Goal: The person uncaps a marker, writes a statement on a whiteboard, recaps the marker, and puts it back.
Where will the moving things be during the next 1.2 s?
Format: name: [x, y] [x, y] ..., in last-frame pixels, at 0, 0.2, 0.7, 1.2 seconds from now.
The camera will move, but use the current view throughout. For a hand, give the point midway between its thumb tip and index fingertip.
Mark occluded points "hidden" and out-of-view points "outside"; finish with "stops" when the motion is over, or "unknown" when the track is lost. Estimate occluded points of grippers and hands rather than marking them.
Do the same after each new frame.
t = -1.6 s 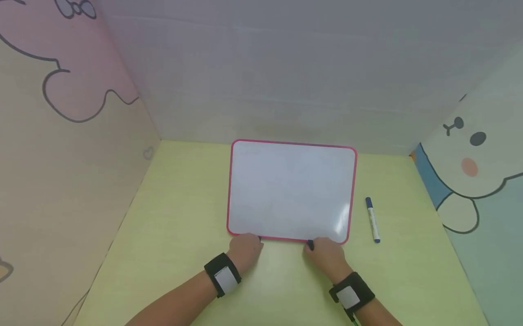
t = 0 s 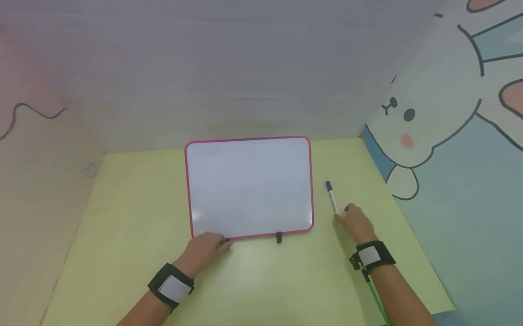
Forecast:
white marker pen: hidden [334, 201] [339, 180] [306, 179]
blue marker cap: hidden [329, 185] [326, 161] [293, 158]

